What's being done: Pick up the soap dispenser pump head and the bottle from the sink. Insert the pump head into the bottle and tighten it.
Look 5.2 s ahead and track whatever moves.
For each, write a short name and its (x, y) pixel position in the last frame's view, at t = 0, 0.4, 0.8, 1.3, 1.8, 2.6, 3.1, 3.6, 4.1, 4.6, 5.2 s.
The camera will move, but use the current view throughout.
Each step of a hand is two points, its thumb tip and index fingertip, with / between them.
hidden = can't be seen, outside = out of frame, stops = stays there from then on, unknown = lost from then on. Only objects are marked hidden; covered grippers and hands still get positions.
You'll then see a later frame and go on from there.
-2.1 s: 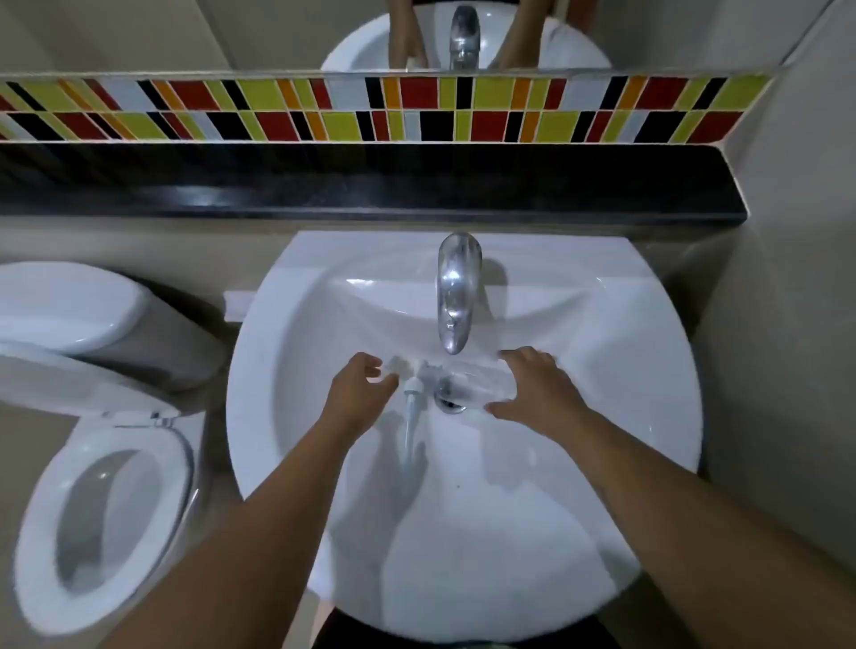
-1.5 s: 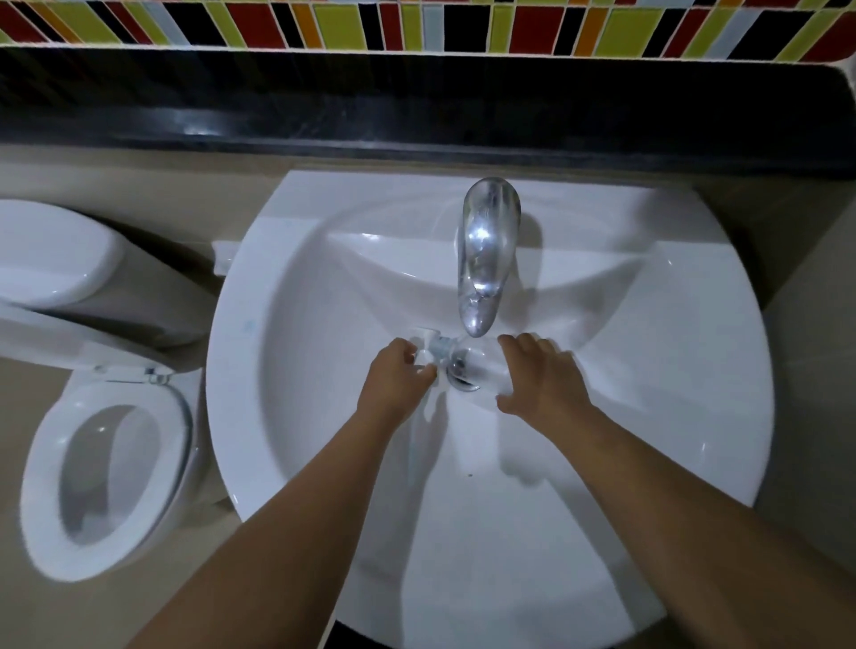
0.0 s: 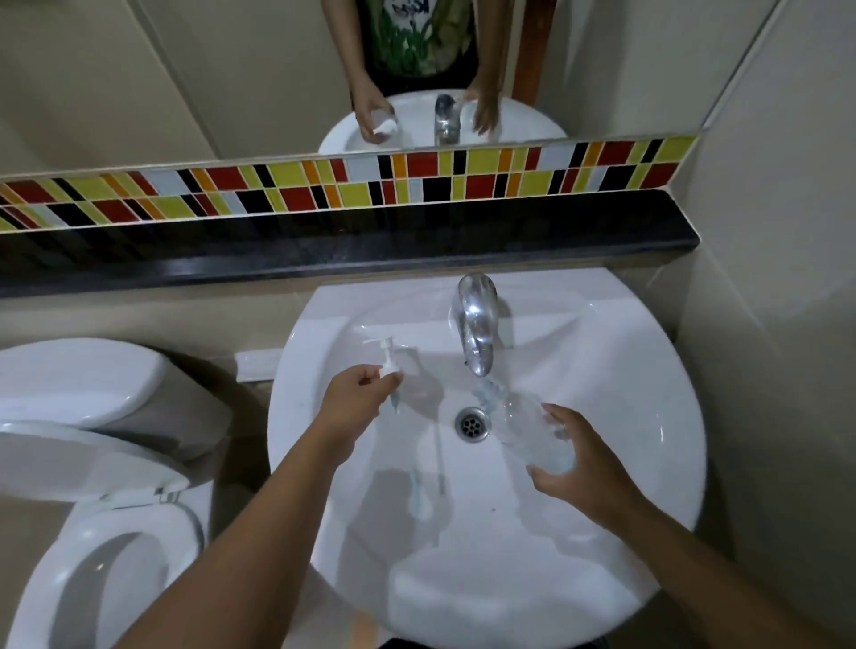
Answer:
white pump head with dip tube: (389, 371) (382, 320) (380, 222) (356, 89) outside outside outside (483, 60) (486, 105) (485, 108) (483, 113)
clear plastic bottle: (528, 428) (559, 376) (560, 270) (510, 188) (481, 183) stops
left hand: (399, 371)/(392, 391) (391, 320)/(380, 333) (391, 226)/(385, 233) (372, 91)/(363, 100) (350, 3)/(339, 11) outside outside (496, 73)/(487, 54) (494, 121)/(495, 104) (497, 128)/(484, 116) (493, 125)/(485, 115)
right hand: (526, 475)/(542, 410) (535, 418)/(570, 371) (527, 298)/(573, 248) (489, 213)/(520, 162) (461, 211)/(485, 165) stops

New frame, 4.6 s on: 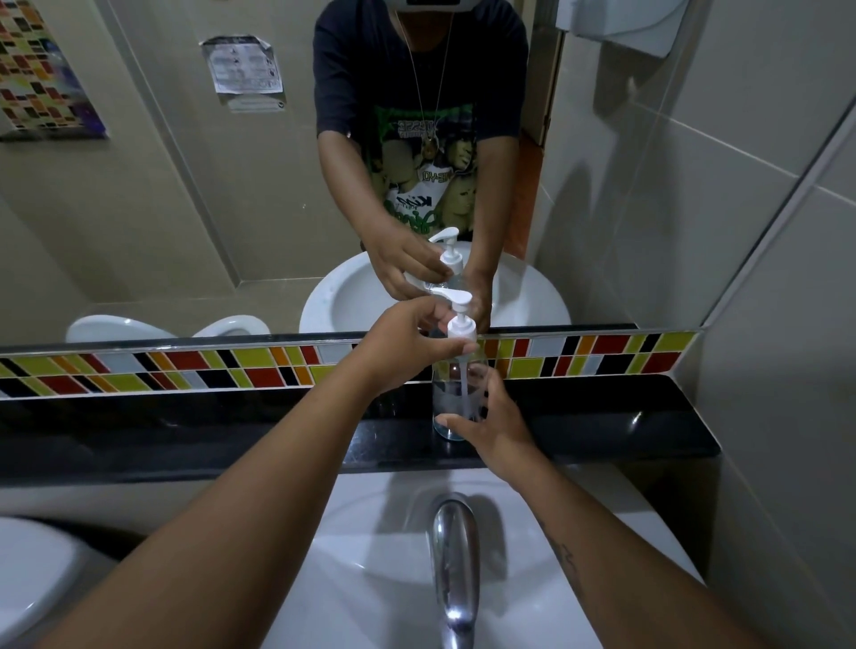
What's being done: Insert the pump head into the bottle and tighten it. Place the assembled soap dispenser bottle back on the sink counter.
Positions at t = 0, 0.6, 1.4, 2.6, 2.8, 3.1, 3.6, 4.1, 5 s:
left hand: (475, 348)/(461, 335) (471, 343)/(463, 328) (477, 373)/(463, 332) (487, 374)/(471, 335) (489, 373)/(474, 333) (491, 375)/(476, 332) (490, 376)/(474, 333) (480, 401)/(467, 343) (482, 401)/(467, 347)
right hand: (435, 415)/(465, 369) (435, 415)/(464, 370) (433, 426)/(465, 356) (462, 337)/(462, 317) (469, 336)/(461, 315) (462, 345)/(473, 321) (468, 340)/(472, 311) (458, 341)/(472, 319) (451, 341)/(468, 322)

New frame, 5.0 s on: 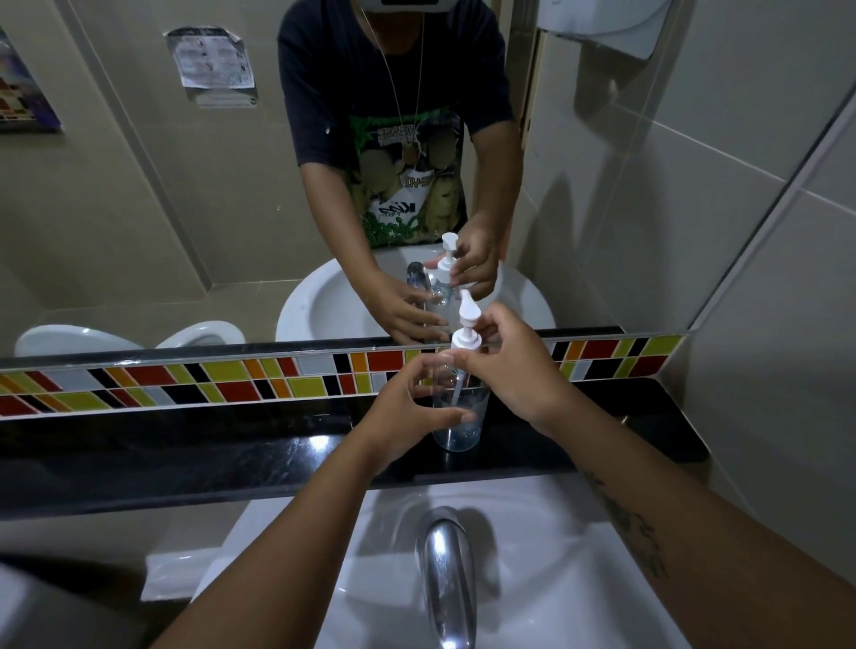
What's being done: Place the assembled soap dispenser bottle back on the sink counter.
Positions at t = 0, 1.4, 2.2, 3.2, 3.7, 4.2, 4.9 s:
left hand: (473, 413)/(456, 356) (475, 411)/(458, 355) (473, 410)/(456, 355) (471, 421)/(452, 364) (460, 429)/(428, 354) (463, 419)/(438, 362) (462, 427)/(438, 378)
right hand: (441, 351)/(458, 331) (446, 361)/(448, 315) (458, 355)/(453, 316) (454, 353)/(458, 317) (447, 370)/(464, 309) (478, 323)/(456, 295) (469, 410)/(481, 347)

